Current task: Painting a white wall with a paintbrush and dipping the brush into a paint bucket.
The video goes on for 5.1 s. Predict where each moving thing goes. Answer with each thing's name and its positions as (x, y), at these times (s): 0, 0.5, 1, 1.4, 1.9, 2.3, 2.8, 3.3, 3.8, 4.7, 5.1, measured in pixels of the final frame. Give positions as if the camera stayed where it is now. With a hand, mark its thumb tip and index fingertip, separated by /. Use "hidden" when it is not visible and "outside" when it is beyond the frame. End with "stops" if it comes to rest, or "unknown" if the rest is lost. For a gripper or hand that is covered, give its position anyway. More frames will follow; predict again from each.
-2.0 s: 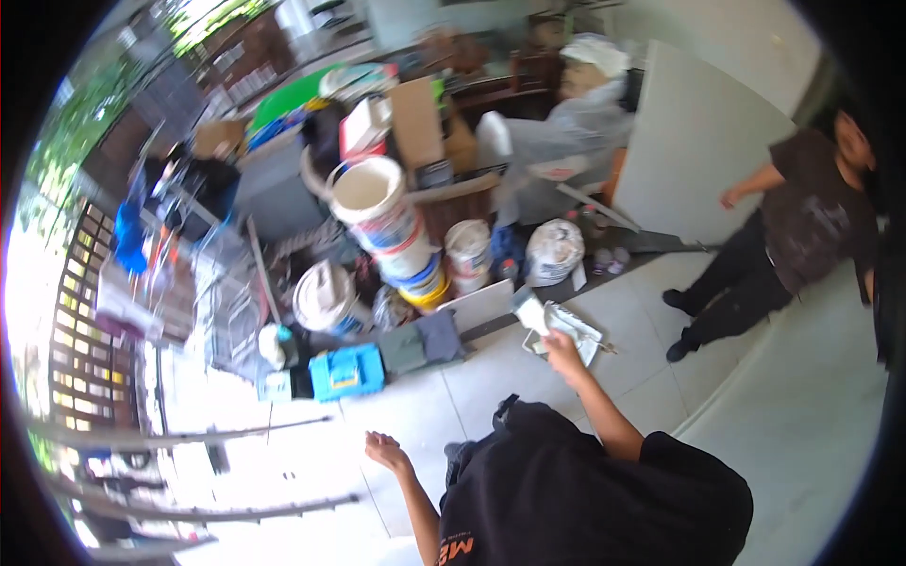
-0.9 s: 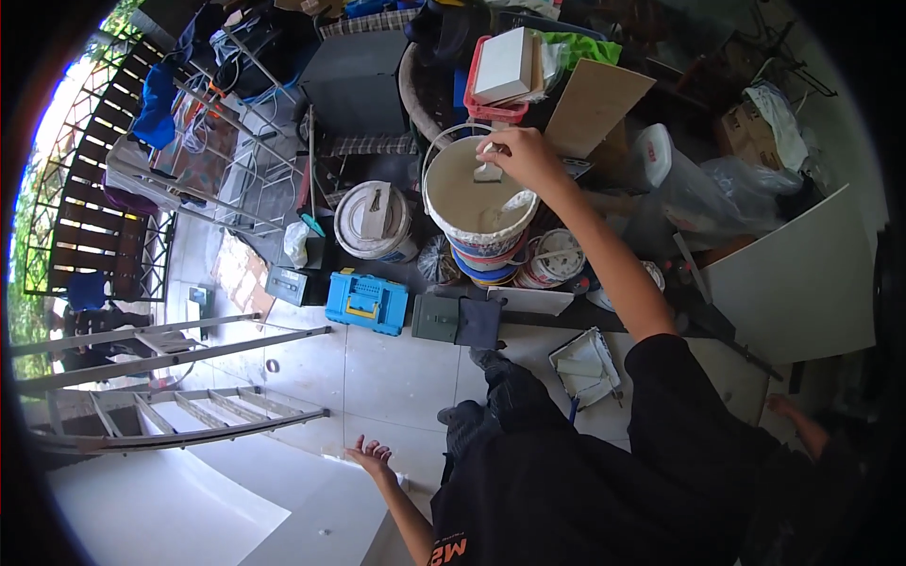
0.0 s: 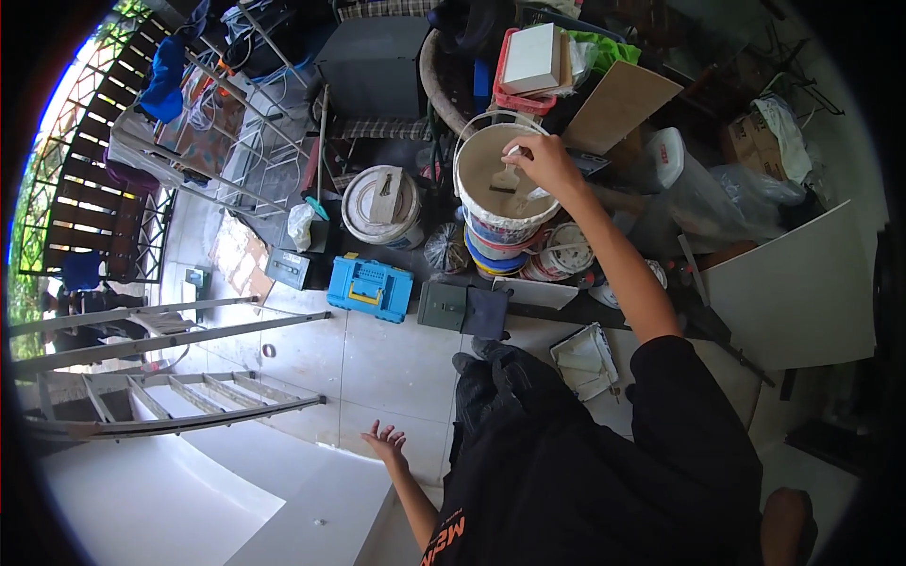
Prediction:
white-handled paintbrush: (507, 173) (503, 176) (512, 167) (514, 159) (502, 170) (524, 143) (539, 149) (546, 136) (552, 151) (541, 164) (539, 177)
left hand: (356, 432)/(375, 421) (368, 431)/(386, 417) (411, 411)/(424, 393) (414, 410)/(426, 390) (413, 416)/(425, 394) (408, 419)/(421, 396) (414, 415)/(424, 390) (415, 416)/(424, 393) (417, 402)/(429, 380) (402, 351)/(419, 341) (383, 319)/(405, 311)
right hand: (507, 161)/(507, 154) (499, 162)/(499, 154) (506, 155)/(505, 148) (509, 141)/(508, 135) (490, 159)/(490, 153) (541, 109)/(538, 107) (548, 127)/(546, 123) (551, 111)/(546, 105) (562, 134)/(562, 130) (599, 169)/(592, 169) (590, 208)/(582, 203)

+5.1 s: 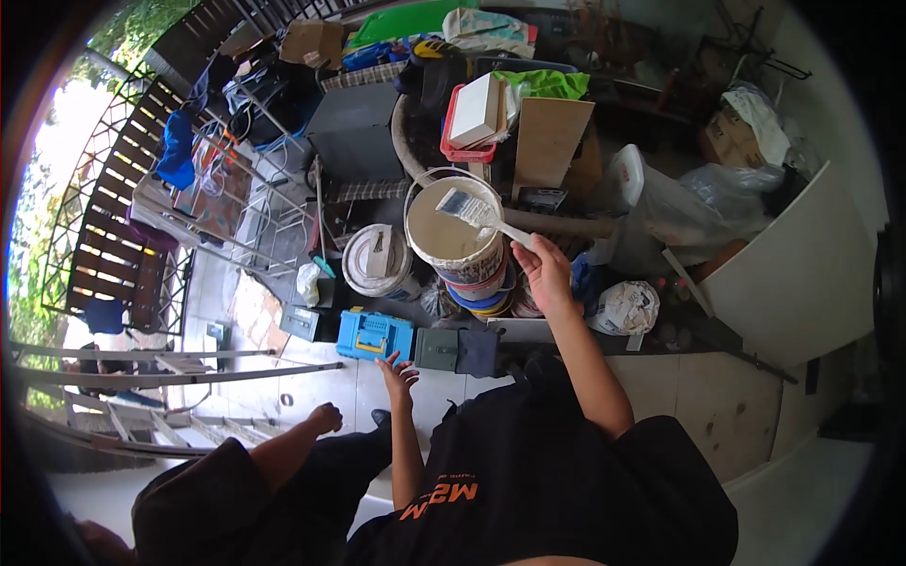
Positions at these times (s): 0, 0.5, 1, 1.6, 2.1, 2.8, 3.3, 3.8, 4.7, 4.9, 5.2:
white-handled paintbrush: (486, 218) (499, 253) (620, 473) outside outside outside outside outside outside outside outside
left hand: (376, 358)/(398, 352) (401, 354)/(424, 354) (503, 342)/(513, 350) (642, 487)/(625, 487) outside outside stops
right hand: (536, 238)/(530, 234) (514, 317)/(507, 291) (602, 496)/(602, 486) outside outside outside outside outside outside outside outside

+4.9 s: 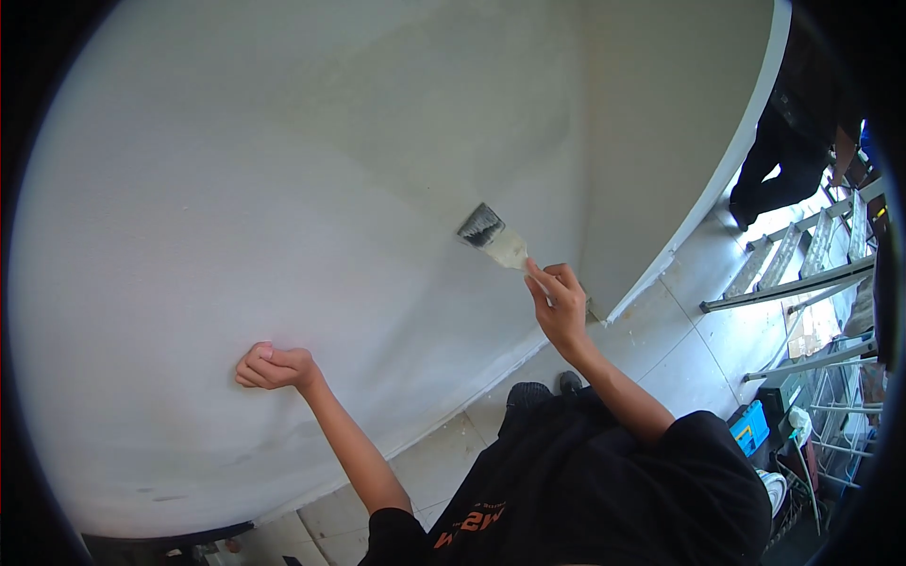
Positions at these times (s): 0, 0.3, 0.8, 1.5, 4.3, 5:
white-handled paintbrush: (508, 250) (483, 202) (496, 229) (496, 254) (629, 354) (651, 393)
left hand: (259, 351)/(268, 348) (259, 350)/(269, 346) (262, 354)/(271, 352) (303, 316)/(309, 314) (636, 303)/(634, 293) (605, 239)/(606, 254)
right hand: (530, 279)/(528, 259) (507, 246)/(507, 221) (518, 263)/(519, 242) (520, 284)/(517, 272) (633, 393)/(634, 386) (643, 422)/(650, 413)

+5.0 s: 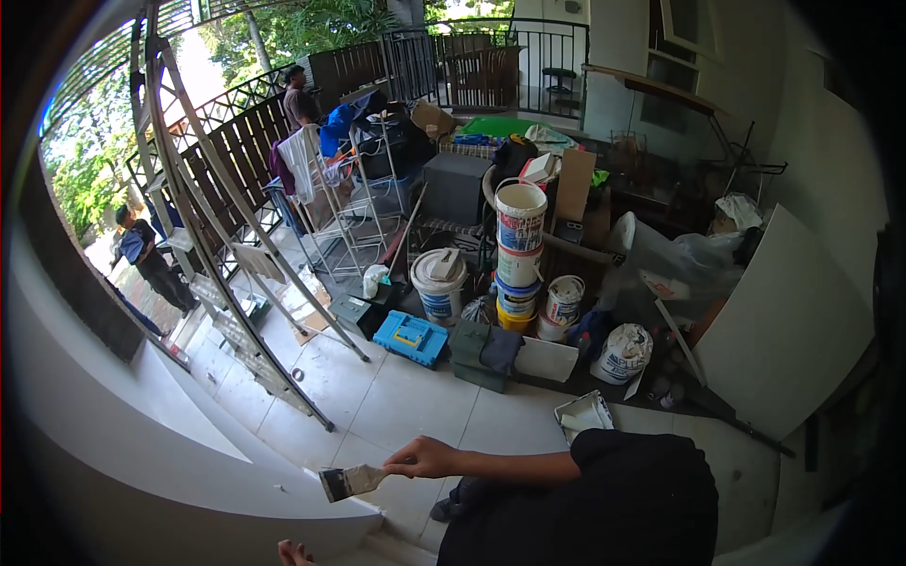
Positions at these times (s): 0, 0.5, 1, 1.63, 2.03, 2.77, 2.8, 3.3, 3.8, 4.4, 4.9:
white-handled paintbrush: (367, 478) (366, 475) (360, 475) (361, 482) (366, 484) (313, 552) (311, 561) outside outside outside (179, 563)
left hand: (285, 549)/(298, 545) (308, 556)/(300, 548) (299, 557)/(299, 551) outside/(290, 559) outside outside outside outside unknown
right hand: (390, 472)/(385, 468) (389, 468)/(386, 467) (382, 468)/(378, 468) (383, 474)/(379, 472) (387, 476)/(385, 473) (333, 548)/(333, 542) (329, 555)/(329, 547) outside (233, 561)/(235, 563) outside (198, 549)/(188, 550)

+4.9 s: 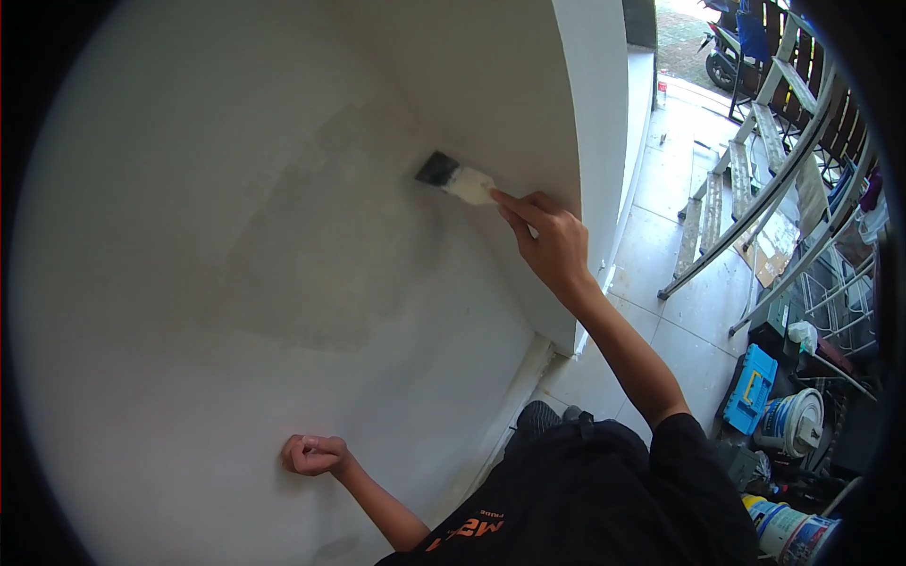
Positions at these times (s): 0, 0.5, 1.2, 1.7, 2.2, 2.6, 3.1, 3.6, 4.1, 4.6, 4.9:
white-handled paintbrush: (471, 185) (478, 218) (475, 228) (469, 233) (472, 242) (454, 233) (461, 238) (473, 211) (478, 246) (462, 252) (451, 250)
right hand: (509, 212)/(500, 197) (511, 235)/(504, 224) (498, 240)/(492, 231) (493, 245)/(486, 237) (499, 260)/(496, 248) (476, 246)/(468, 256) (477, 246)/(477, 256) (503, 246)/(494, 226) (511, 271)/(499, 253) (493, 272)/(480, 256) (485, 282)/(480, 264)

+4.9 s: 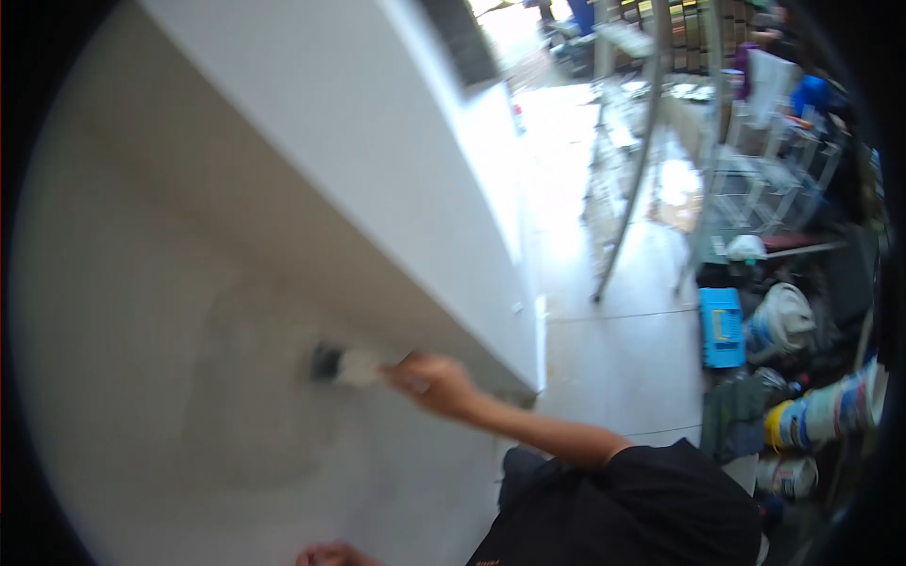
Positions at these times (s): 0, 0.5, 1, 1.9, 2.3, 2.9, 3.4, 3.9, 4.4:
white-handled paintbrush: (360, 368) (511, 385) (644, 478) hidden hidden (869, 389) (868, 389) hidden hidden
left hand: (314, 550)/(300, 557) (311, 469)/(302, 472) (380, 476)/(373, 474) (592, 439)/(584, 419) (753, 382)/(738, 358) (767, 384)/(745, 366) (760, 394)/(732, 379) (765, 387)/(739, 371) (739, 396)/(721, 380)
right hand: (398, 383)/(387, 371) (530, 403)/(523, 396) (638, 503)/(638, 492) unknown

